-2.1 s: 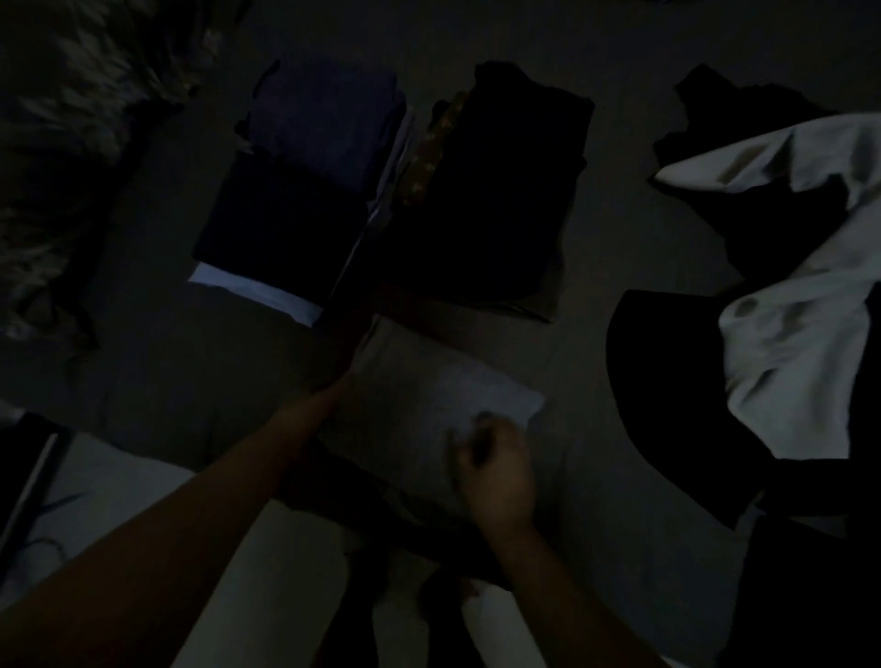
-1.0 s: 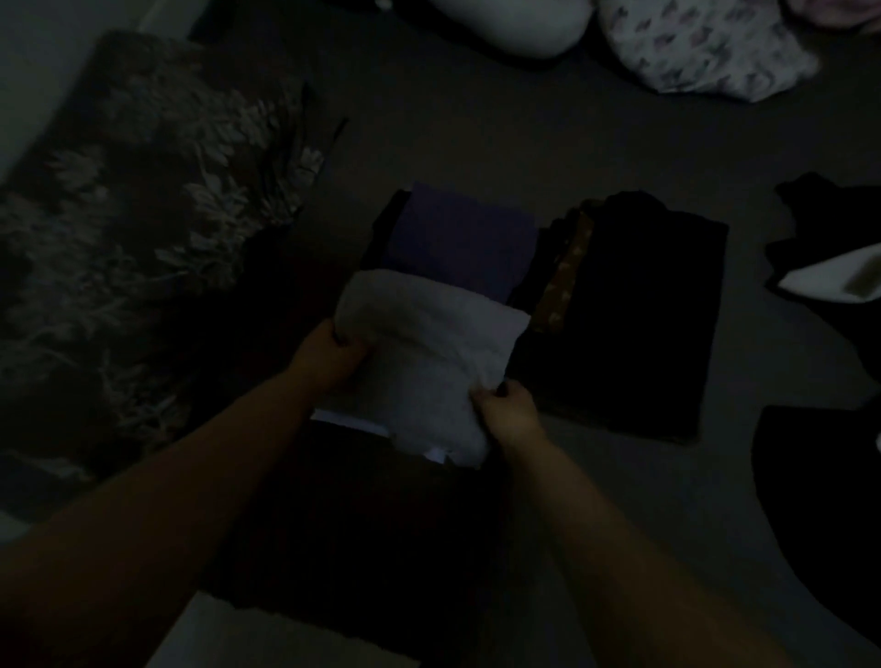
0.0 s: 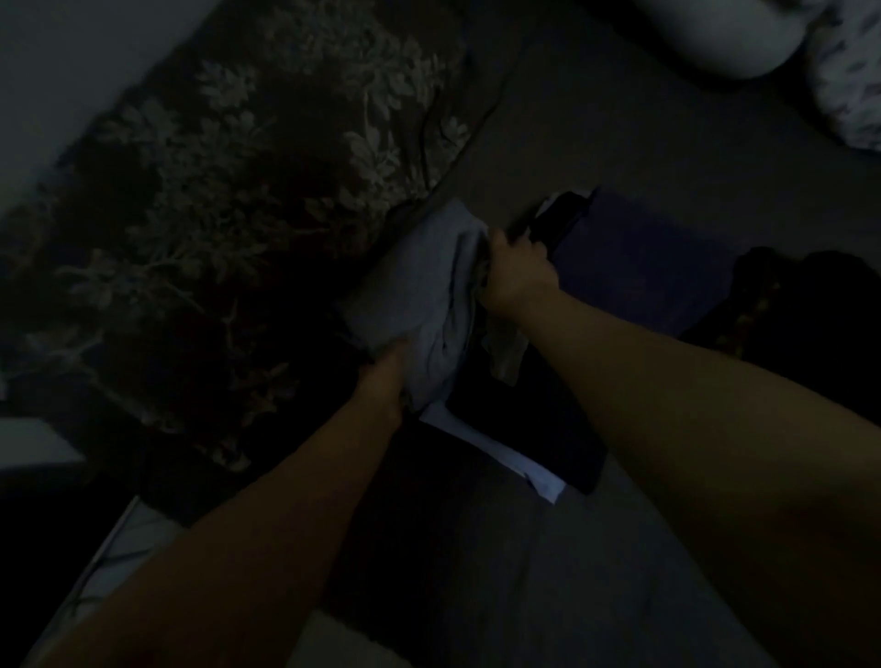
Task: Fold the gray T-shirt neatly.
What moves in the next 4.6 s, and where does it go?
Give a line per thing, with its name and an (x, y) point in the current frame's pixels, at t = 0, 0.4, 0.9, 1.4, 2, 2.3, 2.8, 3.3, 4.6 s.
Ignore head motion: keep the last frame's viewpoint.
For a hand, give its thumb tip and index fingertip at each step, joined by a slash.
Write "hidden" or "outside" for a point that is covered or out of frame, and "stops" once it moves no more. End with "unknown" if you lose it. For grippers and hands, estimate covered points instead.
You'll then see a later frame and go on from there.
gray T-shirt: (420, 296) (422, 293) (450, 284) (444, 274) (434, 265) (427, 261) (416, 275) (428, 267) (437, 274)
left hand: (437, 351)/(411, 359) (402, 315)/(345, 285) (450, 286)/(450, 298) (465, 305)/(464, 319) (417, 244)/(418, 234) (421, 246)/(422, 236) (394, 223)/(395, 211) (398, 216)/(403, 208) (433, 240)/(434, 232)
right hand: (479, 284)/(495, 229) (493, 249)/(504, 234) (529, 283)/(523, 308) (548, 292)/(530, 295) (478, 286)/(507, 269) (445, 271)/(479, 267) (467, 267)/(494, 238) (509, 265)/(518, 276) (461, 276)/(455, 274)

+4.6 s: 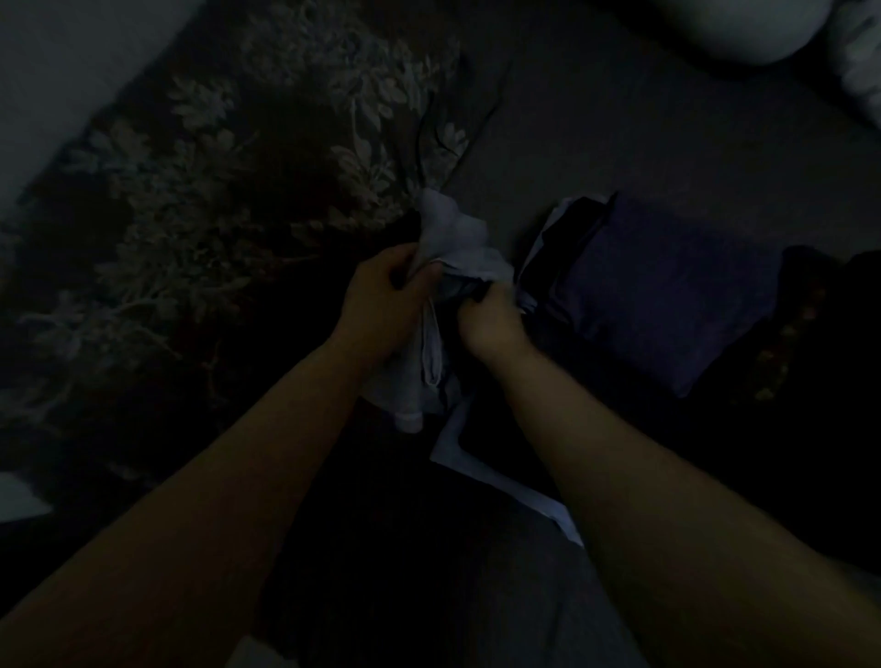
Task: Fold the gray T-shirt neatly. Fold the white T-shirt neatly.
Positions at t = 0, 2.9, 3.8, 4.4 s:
left hand: (435, 262)/(436, 251) outside outside outside
right hand: (467, 296)/(461, 294) outside outside outside

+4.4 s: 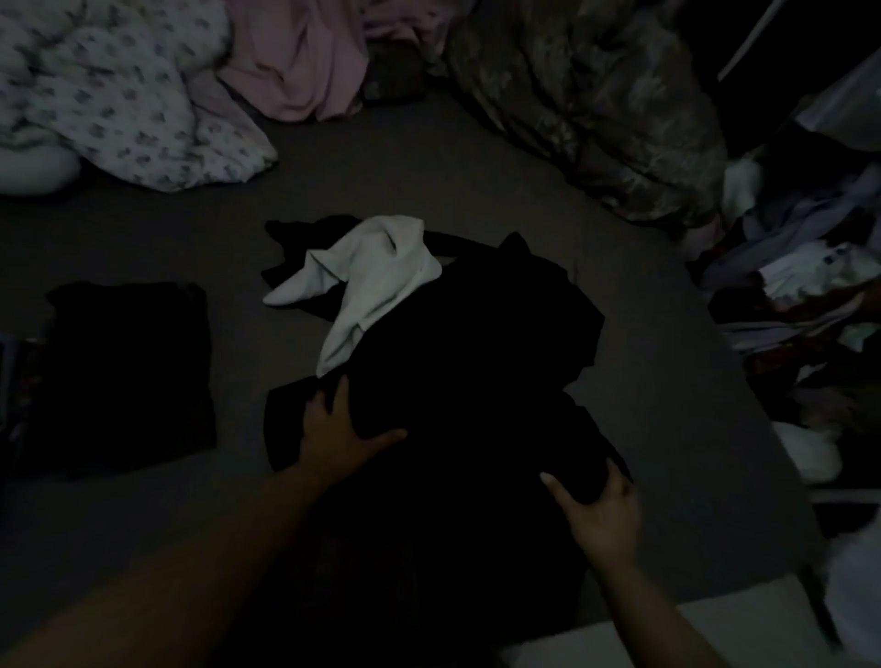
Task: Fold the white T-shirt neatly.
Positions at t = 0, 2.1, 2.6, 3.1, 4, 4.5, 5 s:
white T-shirt: (372, 275) hidden (425, 523) (431, 518) (370, 540) (383, 535) (393, 530)
pile of black clothes: (468, 406) (591, 331) stops

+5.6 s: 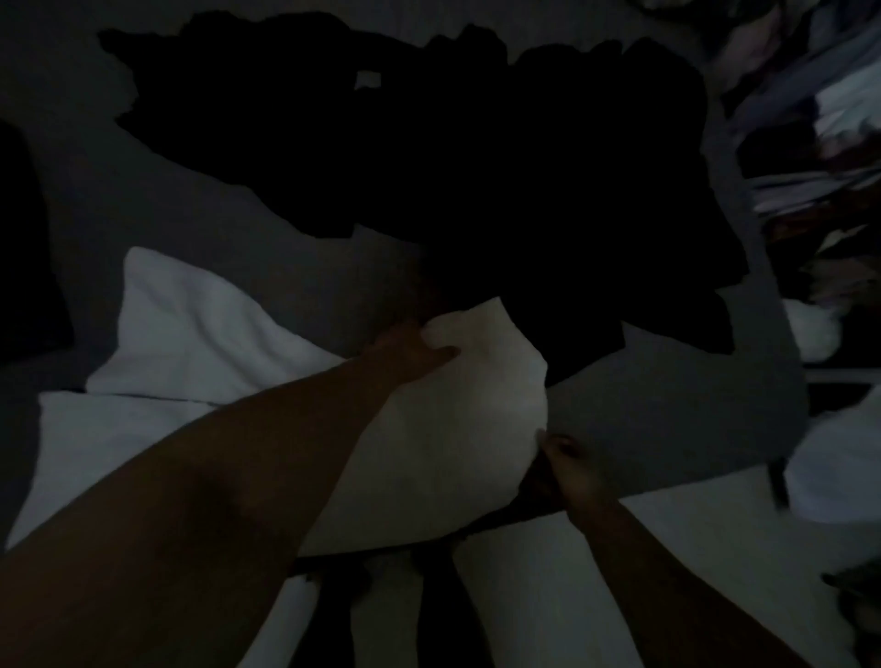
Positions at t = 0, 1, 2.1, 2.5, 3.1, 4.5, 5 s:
white T-shirt: (358, 427) (401, 303) (432, 311) (431, 378) (468, 391) (132, 638) hidden
left hand: (464, 350)/(425, 317) (468, 301)/(431, 248) (573, 390)/(557, 378) (679, 517)/(627, 505) (533, 292)/(542, 258) (605, 616)/(533, 492) unknown
right hand: (533, 427)/(526, 444) (581, 284)/(590, 286) (638, 392)/(629, 392) (598, 428)/(607, 434) (667, 440)/(682, 437) (576, 387)/(532, 405) unknown

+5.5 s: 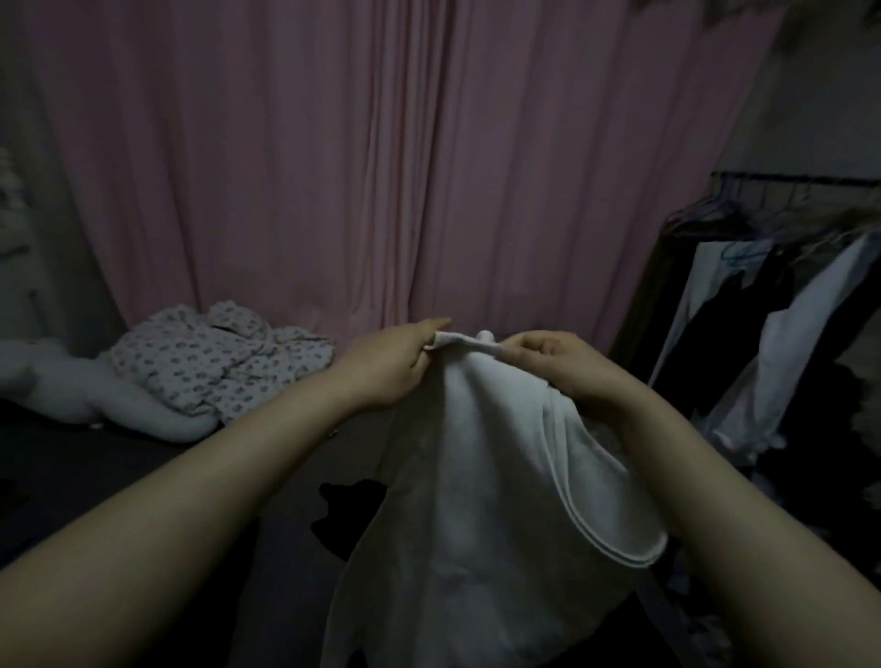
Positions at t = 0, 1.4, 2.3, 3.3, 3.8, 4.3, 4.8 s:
white T-shirt: (482, 510) (464, 462) (429, 556) (427, 592) (415, 578) (397, 515) (389, 459)
left hand: (431, 340)/(456, 311) (301, 273)/(288, 266) (362, 448)/(356, 458) (424, 483)/(431, 489) (432, 482)/(438, 469) (401, 400)/(422, 401) (331, 346)/(345, 346)
right hand: (495, 350)/(493, 363) (658, 315)/(656, 322) (513, 460)/(518, 472) (438, 477)/(431, 485) (433, 458)/(428, 464) (456, 482)/(457, 458) (477, 387)/(486, 379)

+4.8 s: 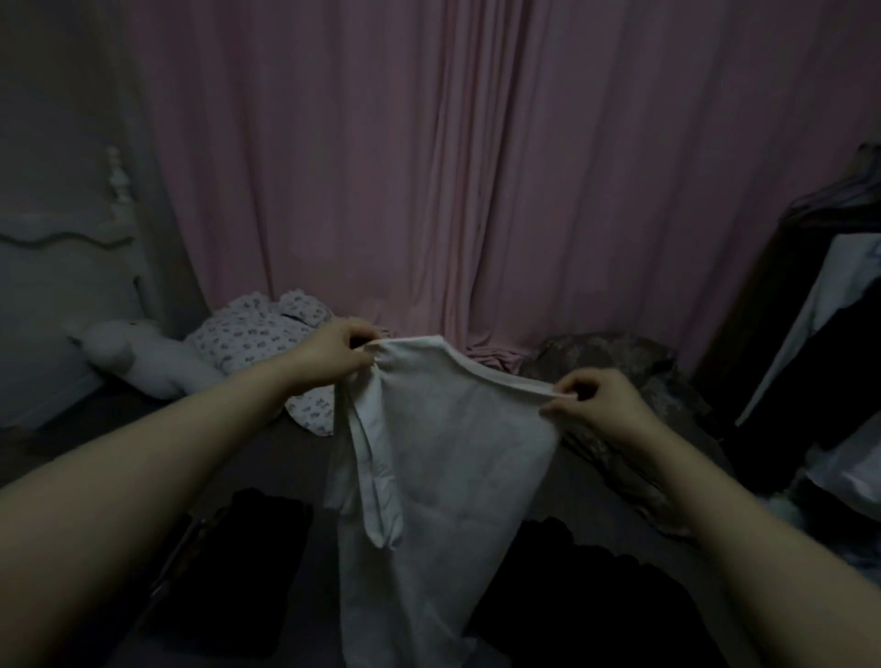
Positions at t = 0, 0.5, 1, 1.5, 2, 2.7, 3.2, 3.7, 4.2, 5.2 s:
white T-shirt: (434, 489) (425, 449) (388, 423) (358, 620) outside outside outside outside outside outside
left hand: (376, 354)/(391, 356) (352, 313)/(358, 309) (293, 312)/(305, 303) (262, 603)/(281, 594) outside outside outside outside outside outside
right hand: (542, 410)/(554, 403) (516, 339)/(521, 337) (478, 321)/(474, 314) (501, 572)/(499, 562) outside outside outside outside outside outside

